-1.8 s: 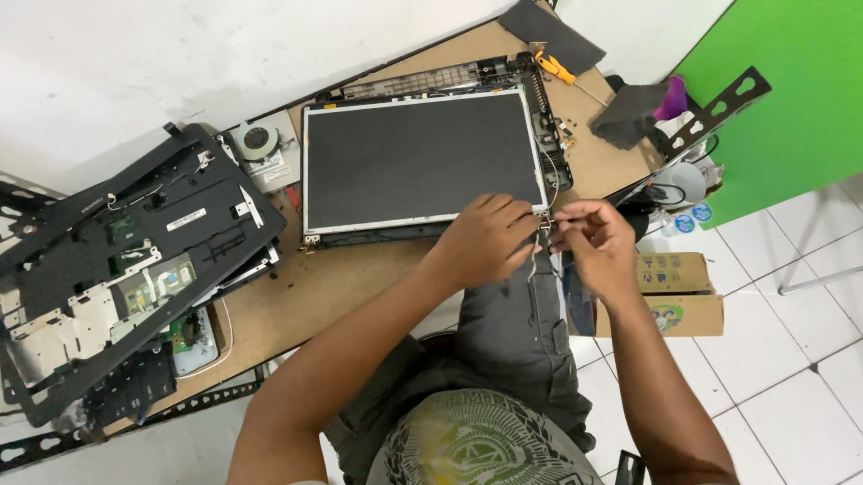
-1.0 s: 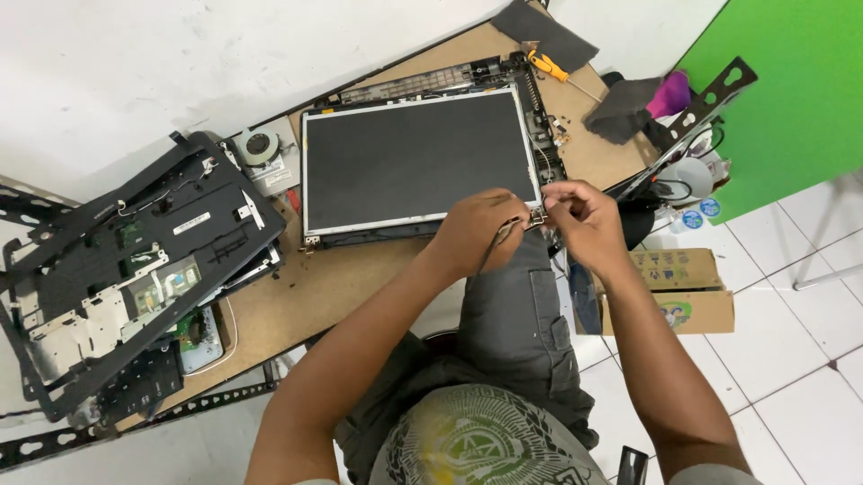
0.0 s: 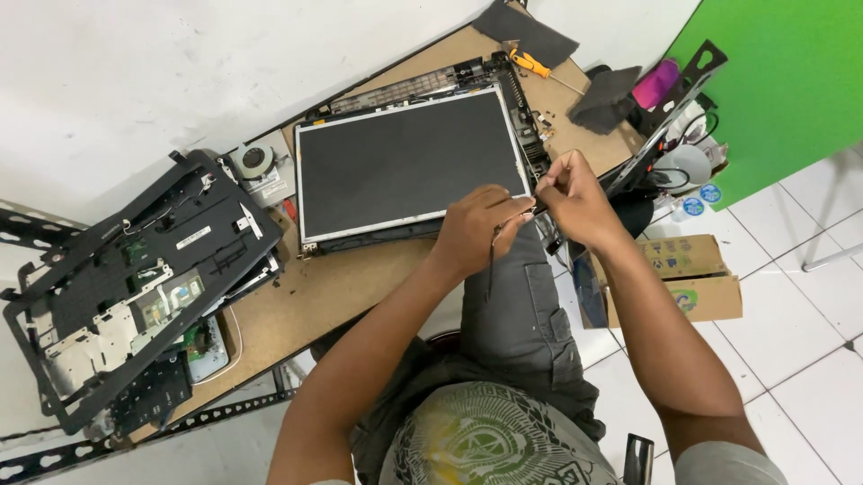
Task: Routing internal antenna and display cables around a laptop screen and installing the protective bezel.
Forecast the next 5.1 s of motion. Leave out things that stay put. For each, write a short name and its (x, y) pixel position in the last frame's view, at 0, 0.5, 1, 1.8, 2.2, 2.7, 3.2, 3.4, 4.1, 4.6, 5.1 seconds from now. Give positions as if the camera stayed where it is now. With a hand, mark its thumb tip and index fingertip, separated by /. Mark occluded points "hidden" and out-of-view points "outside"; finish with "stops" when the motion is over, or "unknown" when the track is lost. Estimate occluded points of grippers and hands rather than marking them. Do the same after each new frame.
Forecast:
left hand: (525, 213)/(531, 205) (520, 216)/(529, 206) (515, 216)/(529, 207) (517, 217)/(528, 210) (513, 217)/(522, 214) (509, 214)/(508, 218) (503, 209)/(515, 219) (505, 210)/(517, 215) (498, 216)/(508, 218) (500, 217)/(509, 218) (505, 212)/(509, 215)
right hand: (546, 188)/(550, 178) (543, 195)/(550, 177) (547, 190)/(548, 176) (548, 192)/(547, 183) (546, 195)/(539, 186) (540, 196)/(533, 196) (539, 199)/(543, 187) (539, 202)/(540, 188) (539, 199)/(537, 183) (535, 204)/(536, 187) (539, 207)/(537, 190)

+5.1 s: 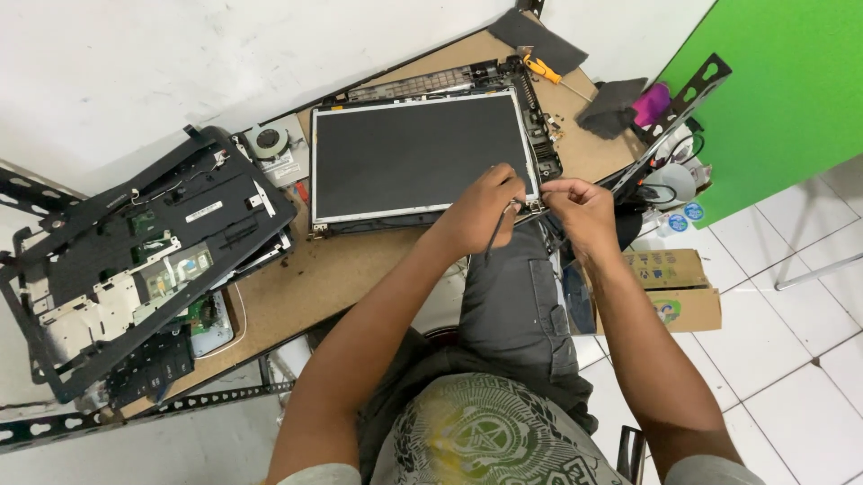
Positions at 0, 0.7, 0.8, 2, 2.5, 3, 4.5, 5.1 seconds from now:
thin black and white antenna cables: (511, 206) (492, 205) (496, 206) (494, 208) (492, 207) (492, 207) (497, 213) (527, 214)
left hand: (518, 202)/(522, 205) (488, 169)/(516, 158) (483, 141)/(507, 133) (522, 151)/(534, 151) (524, 160)/(534, 162) (527, 167)/(530, 171) (542, 197)/(543, 191) (536, 202)/(540, 200)
right hand: (548, 201)/(547, 185) (546, 200)/(547, 183) (545, 197)/(546, 183) (540, 194)/(542, 182) (540, 197)/(540, 184) (540, 194)/(541, 185) (536, 218)/(539, 198) (548, 208)/(543, 200)

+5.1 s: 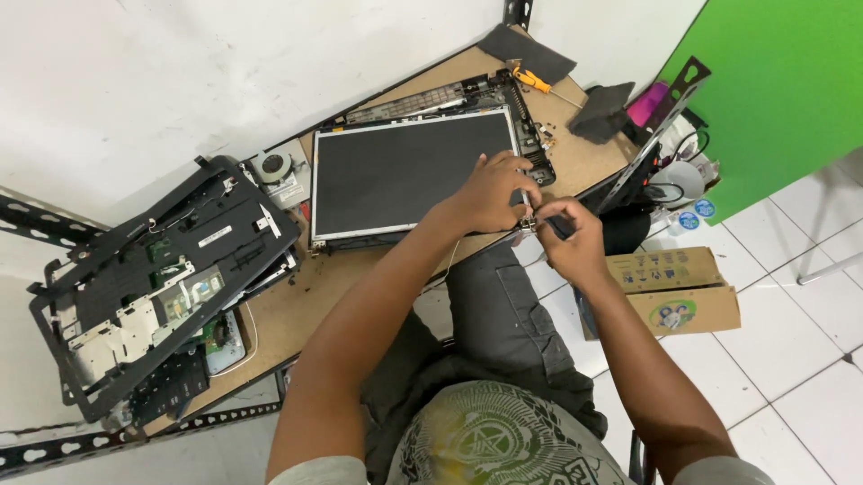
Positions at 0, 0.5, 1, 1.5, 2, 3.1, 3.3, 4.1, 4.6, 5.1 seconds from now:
left hand: (533, 210)/(536, 208) (531, 211)/(535, 211) (532, 211)/(533, 214) (533, 214)/(538, 215) (525, 215)/(537, 216) (520, 234)/(531, 212) (521, 231)/(533, 212) (519, 226)/(534, 215) stops

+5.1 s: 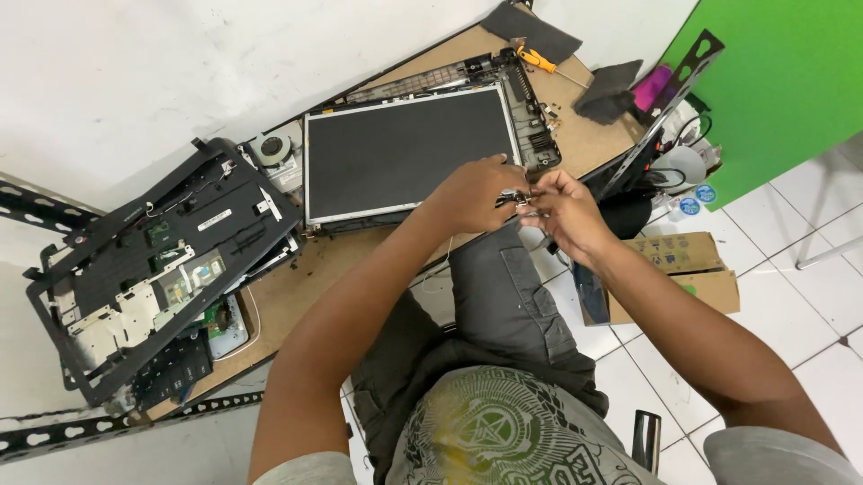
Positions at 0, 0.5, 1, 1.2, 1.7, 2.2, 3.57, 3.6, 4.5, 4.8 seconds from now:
thin black and white antenna cables: (510, 198) (477, 203) (477, 201) (497, 201) (493, 201) (486, 200) (484, 202) (483, 201) (464, 205) (464, 205)
left hand: (518, 205)/(528, 195) (528, 245)/(527, 220) (508, 235)/(505, 217) (502, 224)/(498, 213) (494, 224)/(490, 215) (492, 226)/(488, 218) (483, 229)/(479, 225) (483, 230)/(479, 224) (404, 208)/(396, 200) (405, 211)/(399, 202)
right hand: (532, 202)/(538, 187) (530, 202)/(531, 187) (529, 197)/(526, 185) (530, 195)/(524, 181) (533, 192)/(527, 183) (530, 194)/(529, 184) (522, 179)/(526, 173) (522, 179)/(526, 171) (518, 161)/(518, 154) (513, 161)/(516, 154)

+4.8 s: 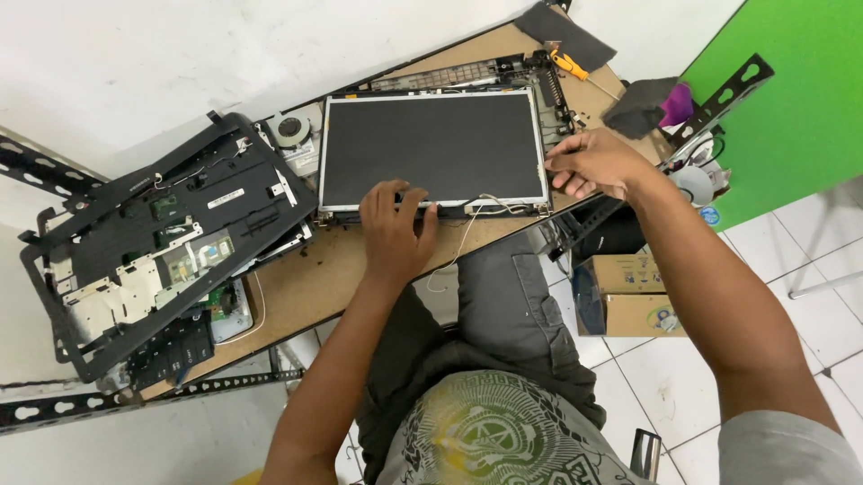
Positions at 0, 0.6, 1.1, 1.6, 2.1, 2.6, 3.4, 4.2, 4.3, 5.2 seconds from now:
left hand: (431, 207)/(425, 197) (429, 209)/(423, 201) (428, 210)/(421, 202) (429, 211)/(421, 203) (428, 212)/(423, 205) (427, 211)/(422, 205) (427, 213)/(422, 206) (423, 212)/(421, 207) (426, 213)/(423, 210) (410, 217)/(420, 212)
right hand: (544, 166)/(546, 159) (542, 165)/(545, 165) (542, 164)/(543, 166) (540, 159)/(542, 146) (537, 152)/(543, 139) (540, 142)/(540, 139) (535, 137)/(539, 133) (494, 222)/(484, 201) (489, 221)/(478, 197) (495, 187)/(476, 178)

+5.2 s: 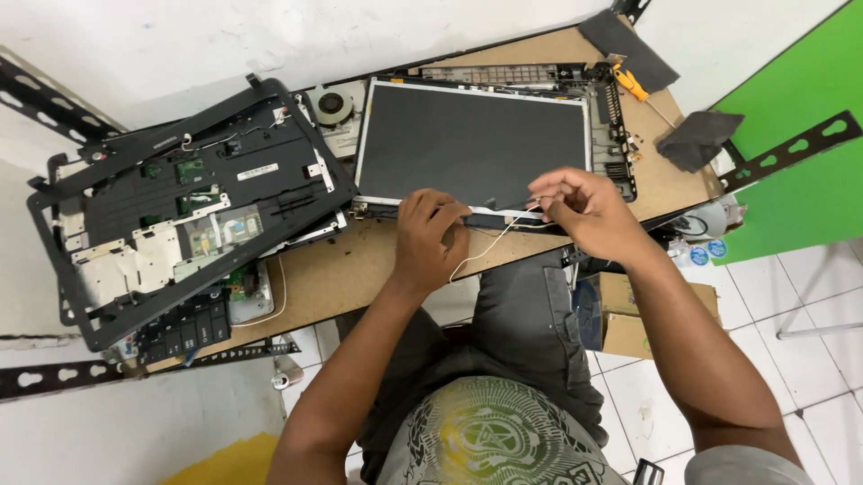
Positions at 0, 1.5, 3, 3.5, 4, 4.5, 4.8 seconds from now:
laptop LCD screen assembly: (475, 151) (475, 159) (495, 151) stops
black Toshiba screen bezel: (190, 216) (190, 216) (359, 165) (533, 144) (588, 77) (520, 139) (505, 155)
thin black and white antenna cables: (519, 217) (533, 219) (533, 219) (533, 219) (553, 215) (566, 233) (565, 256)
left hand: (456, 221)/(469, 217) (387, 268)/(395, 262) (518, 258)/(466, 214) (561, 37)/(535, 39) (551, 225)/(545, 203) (560, 232)/(551, 231) (576, 262)/(567, 256)
right hand: (551, 203)/(533, 190) (591, 220)/(600, 240) (518, 359)/(499, 297) (661, 226)/(635, 226) (712, 107)/(700, 102) (652, 135)/(642, 131) (633, 137)/(636, 122)

